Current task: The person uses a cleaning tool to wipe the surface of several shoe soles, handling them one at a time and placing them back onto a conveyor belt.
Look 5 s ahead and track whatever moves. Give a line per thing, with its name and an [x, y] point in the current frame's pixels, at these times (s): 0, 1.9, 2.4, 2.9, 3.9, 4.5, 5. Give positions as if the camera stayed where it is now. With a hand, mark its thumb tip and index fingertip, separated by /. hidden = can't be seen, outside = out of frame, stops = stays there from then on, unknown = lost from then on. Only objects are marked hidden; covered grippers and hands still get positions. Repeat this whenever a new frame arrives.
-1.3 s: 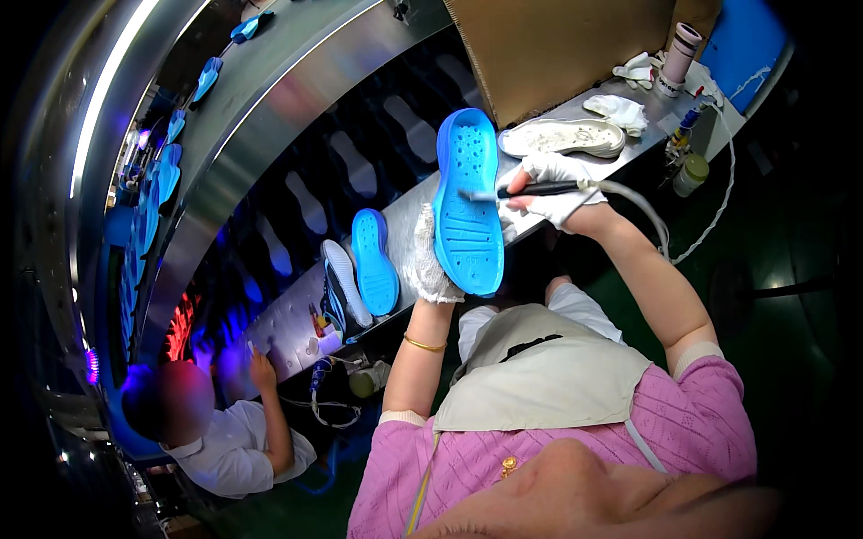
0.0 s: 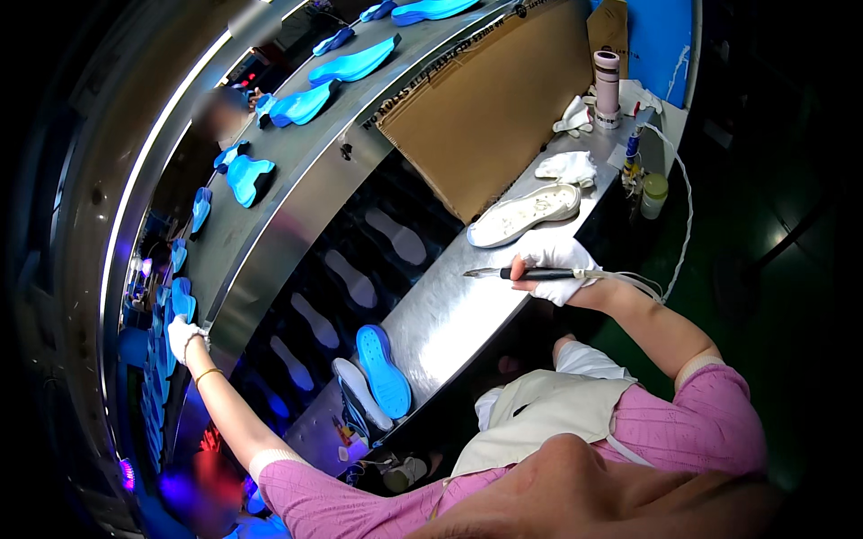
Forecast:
black-handled brush with hose: [530, 274] [475, 352] [504, 344] [492, 346] [498, 331] [492, 309] [499, 298]
blue shoe sole: [182, 302] [464, 353] [468, 366] [428, 323] [389, 302] [435, 293] [417, 293]
left hand: [194, 322]/[186, 313] [399, 343]/[439, 308] [407, 360]/[463, 326] [385, 343]/[435, 297] [359, 348]/[406, 274] [417, 263]/[435, 265] [391, 270]/[419, 269]
right hand: [518, 289]/[516, 278] [459, 350]/[454, 341] [490, 360]/[489, 348] [480, 360]/[477, 350] [489, 354]/[483, 343] [487, 339]/[481, 334] [492, 317]/[492, 313]

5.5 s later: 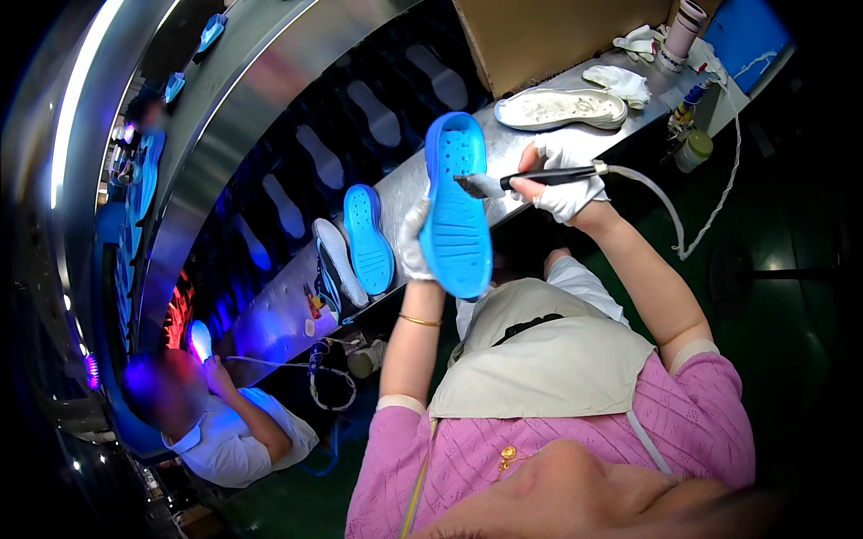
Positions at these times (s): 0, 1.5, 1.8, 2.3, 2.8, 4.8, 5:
black-handled brush with hose: [537, 177] [532, 194] [526, 213] [517, 244] [534, 240] [503, 249] [527, 201]
blue shoe sole: [456, 205] [453, 177] [425, 157] [412, 143] [413, 138] [454, 159] [456, 164]
left hand: [416, 197]/[453, 178] [396, 205]/[451, 167] [385, 202]/[430, 156] [369, 195]/[416, 144] [363, 176]/[420, 128] [409, 188]/[454, 163] [406, 190]/[450, 166]
right hand: [513, 185]/[520, 172] [501, 210]/[505, 200] [494, 231]/[496, 220] [495, 257]/[495, 248] [509, 265]/[507, 251] [488, 249]/[488, 238] [495, 224]/[493, 212]

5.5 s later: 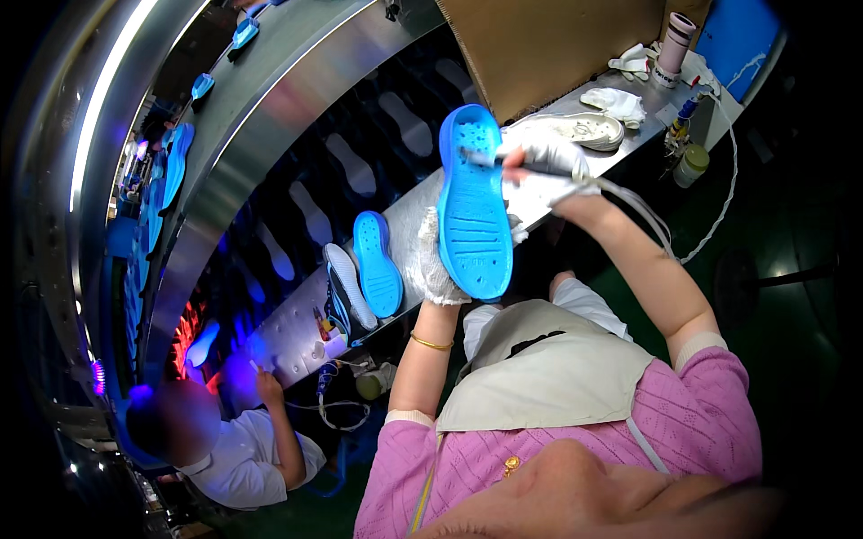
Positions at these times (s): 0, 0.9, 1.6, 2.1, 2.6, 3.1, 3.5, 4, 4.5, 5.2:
black-handled brush with hose: [523, 164] [535, 245] [539, 154] [553, 174] [556, 180] [546, 218] [507, 194] [501, 258] [538, 266] [515, 272]
blue shoe sole: [473, 202] [401, 174] [242, 58] [258, 51] stops
blue shoe sole: [177, 164] [177, 164] [177, 164] [172, 162] [169, 217] [459, 293] [491, 263] [471, 265] [487, 274] [393, 223]
left hand: [422, 211]/[481, 188] [359, 206]/[412, 173] [197, 82]/[247, 45] [181, 197]/[177, 196] [107, 313]/[120, 262] [395, 242]/[462, 215] [411, 238]/[468, 200] [401, 238]/[447, 209] [438, 259]/[486, 242] [354, 254]/[403, 178]
right hand: [508, 174]/[512, 163] [533, 262]/[525, 261] [521, 176]/[526, 163] [538, 193]/[534, 158] [531, 193]/[534, 180] [525, 228]/[531, 210] [481, 206]/[484, 190] [482, 267]/[473, 250] [515, 281]/[520, 266] [496, 289]/[493, 278]

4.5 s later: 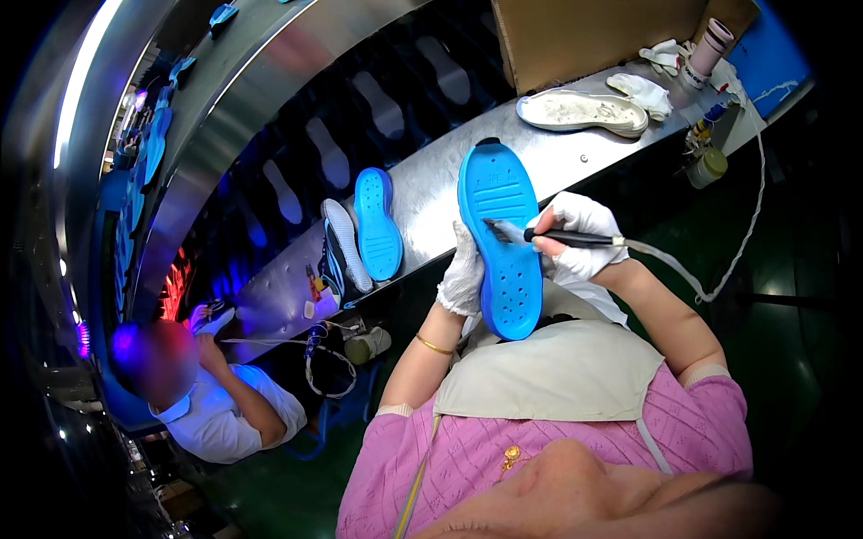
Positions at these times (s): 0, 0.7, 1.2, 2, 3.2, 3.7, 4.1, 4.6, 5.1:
black-handled brush with hose: [561, 239] [539, 241] [551, 211] [546, 192] [562, 161] [536, 235] [552, 212] [552, 217] [539, 228]
blue shoe sole: [503, 240] [417, 173] [414, 145] [486, 154] [511, 205] [487, 195] [472, 195] [458, 153] [438, 135]
left hand: [453, 218]/[502, 207] [365, 204]/[427, 128] [347, 194]/[438, 111] [476, 104]/[490, 122] [468, 185]/[513, 171] [435, 175]/[478, 155] [405, 175]/[451, 152] [413, 177]/[458, 143] [386, 177]/[439, 125]
right hand: [535, 251]/[542, 236] [517, 257]/[516, 245] [532, 230]/[533, 214] [525, 218]/[526, 210] [536, 158]/[543, 147] [519, 235]/[517, 223] [523, 228]/[523, 215] [519, 226]/[522, 218] [512, 240]/[512, 227]

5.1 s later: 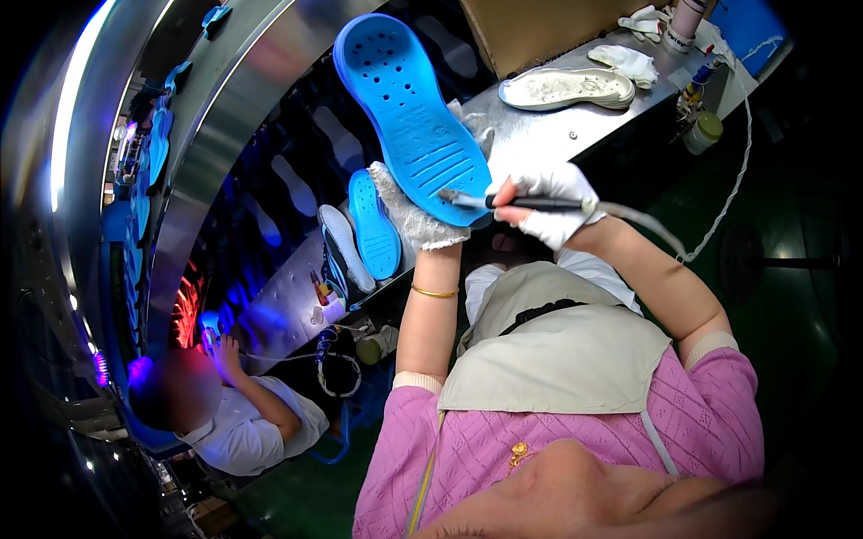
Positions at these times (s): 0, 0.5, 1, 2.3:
black-handled brush with hose: [526, 203] [533, 215] [536, 212] [532, 150]
blue shoe sole: [413, 124] [424, 115] [420, 107] [483, 132]
left hand: [372, 171]/[419, 116] [365, 148]/[422, 106] [362, 139]/[426, 95] [426, 131]/[481, 118]
right hand: [501, 219]/[499, 205] [508, 238]/[508, 229] [503, 240]/[503, 227] [513, 172]/[510, 164]

